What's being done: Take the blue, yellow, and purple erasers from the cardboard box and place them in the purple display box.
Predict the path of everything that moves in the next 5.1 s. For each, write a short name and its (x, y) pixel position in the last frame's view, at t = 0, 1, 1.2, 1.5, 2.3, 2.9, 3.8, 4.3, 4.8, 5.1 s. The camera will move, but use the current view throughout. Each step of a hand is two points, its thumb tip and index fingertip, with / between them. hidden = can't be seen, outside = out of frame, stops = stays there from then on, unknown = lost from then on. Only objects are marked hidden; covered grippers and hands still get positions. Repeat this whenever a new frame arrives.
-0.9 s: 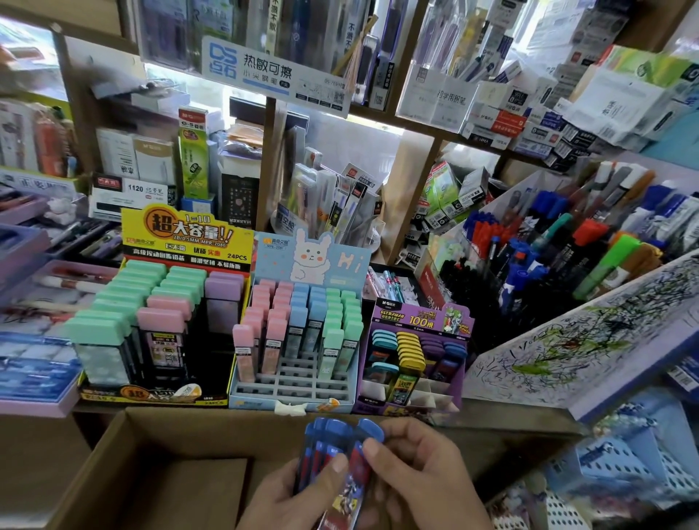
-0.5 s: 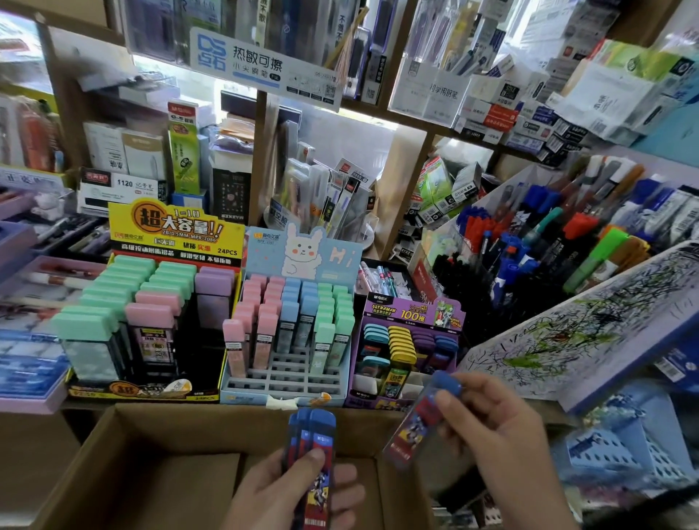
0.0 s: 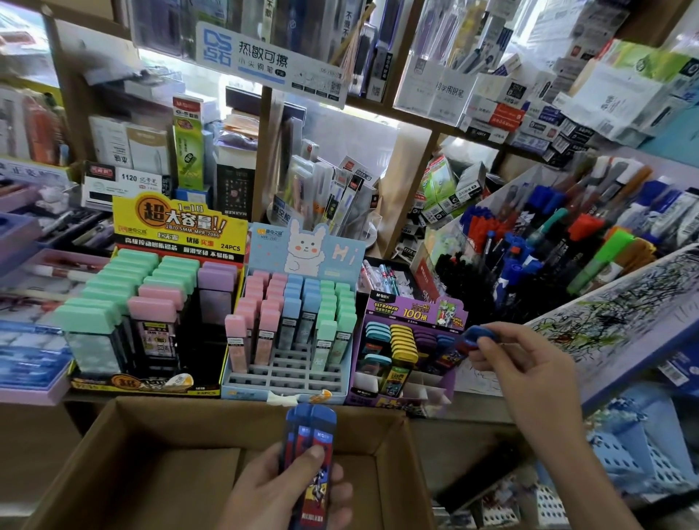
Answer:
blue-capped eraser case with red cartoon label: (453, 351) (442, 361) (441, 362) (439, 365) (439, 365) hidden hidden hidden hidden hidden
blue-capped eraser case with red cartoon label: (318, 468) (320, 471) (320, 472) (327, 469) (387, 446) (461, 355) (444, 371) (446, 384) (446, 384) hidden
blue-capped eraser case with red cartoon label: hidden (302, 451) (303, 452) (306, 453) (310, 477) (312, 474) (319, 474) (324, 476) (345, 476) (423, 421)
blue-capped eraser case with red cartoon label: hidden hidden hidden hidden hidden (297, 451) (298, 456) (301, 462) (303, 478) (298, 483)
left hand: (330, 460)/(335, 452) (335, 468)/(337, 456) (336, 469)/(336, 453) (336, 473)/(340, 450) (335, 463)/(349, 475) (329, 461)/(337, 456) (335, 464)/(336, 447) (345, 481)/(342, 450) (339, 457)/(346, 463) (318, 445)/(340, 463)
right hand: (483, 345)/(479, 330) (457, 358)/(458, 344) (459, 361)/(456, 345) (443, 375)/(442, 356) (406, 420)/(406, 403) (478, 347)/(478, 336) (457, 362)/(464, 350) (372, 412)/(365, 410) (369, 432)/(372, 422) (446, 408)/(442, 385)

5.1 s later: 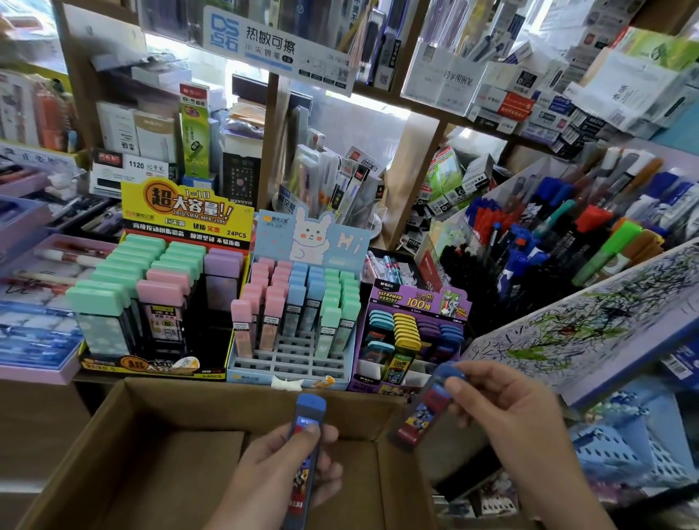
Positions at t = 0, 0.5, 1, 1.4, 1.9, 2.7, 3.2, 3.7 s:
blue-capped eraser case with red cartoon label: (425, 407) (471, 345) (447, 359) (448, 360) (442, 364) hidden hidden hidden
blue-capped eraser case with red cartoon label: (301, 463) (302, 463) (302, 461) (307, 460) (359, 441) (475, 348) (463, 349) (458, 358)
left hand: (321, 428)/(342, 446) (323, 437)/(336, 443) (324, 436)/(337, 442) (326, 434)/(341, 449) (369, 412)/(391, 397) (483, 339)/(476, 341) (471, 342)/(469, 328) (460, 360)/(458, 333)
right hand: (448, 394)/(444, 372) (491, 345)/(490, 333) (456, 359)/(460, 343) (461, 362)/(466, 346) (474, 394)/(474, 390) (470, 410)/(471, 403) stops

